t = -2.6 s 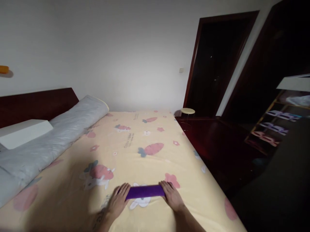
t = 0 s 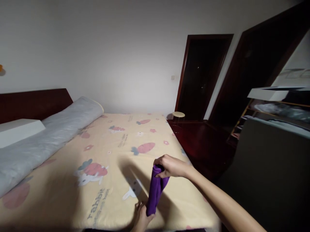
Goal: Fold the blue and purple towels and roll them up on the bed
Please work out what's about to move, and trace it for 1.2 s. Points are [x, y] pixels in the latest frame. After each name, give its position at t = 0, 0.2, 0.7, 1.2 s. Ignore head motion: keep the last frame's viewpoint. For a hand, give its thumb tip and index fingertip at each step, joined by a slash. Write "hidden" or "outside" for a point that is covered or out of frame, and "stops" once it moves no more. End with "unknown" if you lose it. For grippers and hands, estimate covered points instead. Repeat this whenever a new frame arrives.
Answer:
purple towel: [156, 188] [166, 181] [194, 176] [189, 152]
right hand: [159, 177]/[159, 171] [172, 170]/[172, 166] [194, 157]/[192, 154] [200, 164]/[197, 159]

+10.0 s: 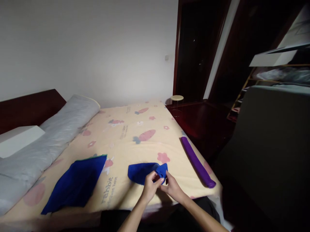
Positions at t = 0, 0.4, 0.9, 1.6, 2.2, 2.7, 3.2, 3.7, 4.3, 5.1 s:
blue towel: [148, 173] [148, 175] [158, 182] [152, 172] [140, 145] [144, 162] [145, 169] [145, 173] [146, 177] [147, 176]
left hand: [163, 178]/[162, 178] [161, 177]/[157, 180] [141, 167]/[141, 165] [103, 171]/[104, 170] [92, 145]/[94, 143] [101, 187]/[107, 185] [95, 195]/[100, 193] [90, 204]/[96, 202] [97, 203]/[100, 201] [107, 189]/[101, 185]
right hand: [160, 184]/[157, 173] [164, 184]/[161, 184] [182, 170]/[177, 167] [194, 154]/[192, 158] [185, 124]/[181, 125] [189, 165]/[186, 166] [200, 177]/[195, 179] [201, 185]/[193, 183] [198, 186]/[193, 185] [184, 181]/[189, 173]

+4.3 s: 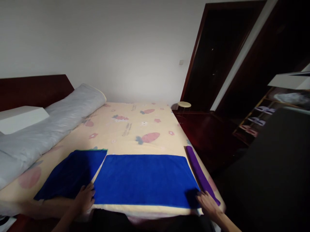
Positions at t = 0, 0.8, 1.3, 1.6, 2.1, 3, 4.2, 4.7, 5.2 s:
left hand: [92, 197]/[94, 196] [103, 184]/[98, 180] [121, 178]/[121, 168] [142, 185]/[147, 172] [104, 182]/[105, 172] [107, 181]/[108, 172] [134, 178]/[139, 167] [115, 166]/[116, 160] [142, 169]/[145, 160]
right hand: [200, 201]/[193, 197] [185, 192]/[190, 184] [171, 184]/[173, 176] [146, 186]/[144, 175] [179, 182]/[178, 174] [183, 178]/[183, 172] [155, 175]/[151, 168] [179, 166]/[177, 161] [149, 171]/[145, 164]

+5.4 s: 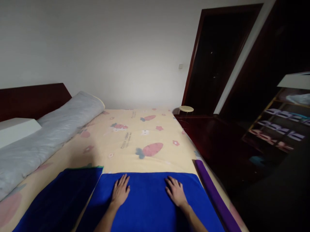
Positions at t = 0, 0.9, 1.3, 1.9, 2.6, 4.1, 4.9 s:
left hand: [127, 187]/[129, 177] [146, 186]/[148, 175] [122, 180]/[121, 172] [109, 178]/[105, 173] [144, 205]/[146, 192] [88, 225]/[90, 221] [150, 224]/[153, 207]
right hand: [167, 187]/[165, 180] [154, 187]/[150, 177] [180, 180]/[181, 174] [186, 178]/[189, 174] [155, 205]/[154, 192] unknown

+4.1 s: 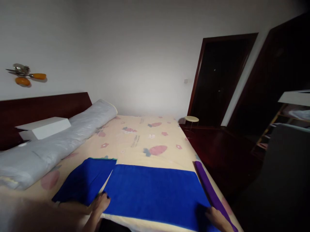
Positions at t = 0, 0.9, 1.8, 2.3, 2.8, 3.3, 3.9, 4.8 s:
left hand: [106, 198]/[107, 196] [154, 203]/[157, 193] [109, 195]/[108, 189] [147, 205]/[148, 193] [102, 201]/[99, 197] [141, 197]/[143, 186] [106, 195]/[105, 191] [116, 192]/[117, 185]

